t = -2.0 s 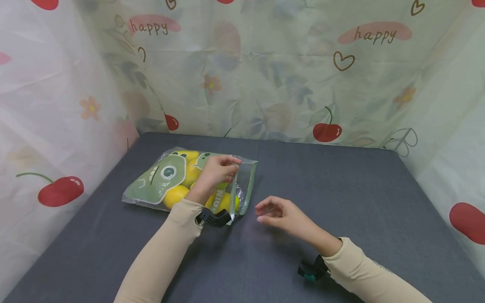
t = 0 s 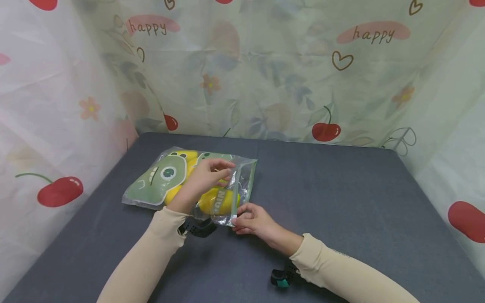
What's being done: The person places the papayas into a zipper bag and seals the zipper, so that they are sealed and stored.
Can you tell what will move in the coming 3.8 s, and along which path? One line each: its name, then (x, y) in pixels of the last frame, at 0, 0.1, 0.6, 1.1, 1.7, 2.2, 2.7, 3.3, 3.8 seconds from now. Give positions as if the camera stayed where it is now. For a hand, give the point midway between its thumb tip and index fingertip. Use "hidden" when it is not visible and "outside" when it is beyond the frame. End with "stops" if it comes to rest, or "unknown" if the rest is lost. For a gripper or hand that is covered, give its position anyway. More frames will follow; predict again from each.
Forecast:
frog-print zipper bag of yellow papayas: (192, 183) (193, 183) (194, 181) (193, 181) (193, 181) (193, 181) (195, 181) (211, 185) (213, 185)
left hand: (234, 169) (232, 175) (230, 230) (229, 221) (235, 216) (235, 215) (237, 218) (247, 229) (248, 228)
right hand: (235, 215) (236, 214) (240, 213) (239, 213) (239, 215) (238, 210) (244, 191) (270, 164) (272, 163)

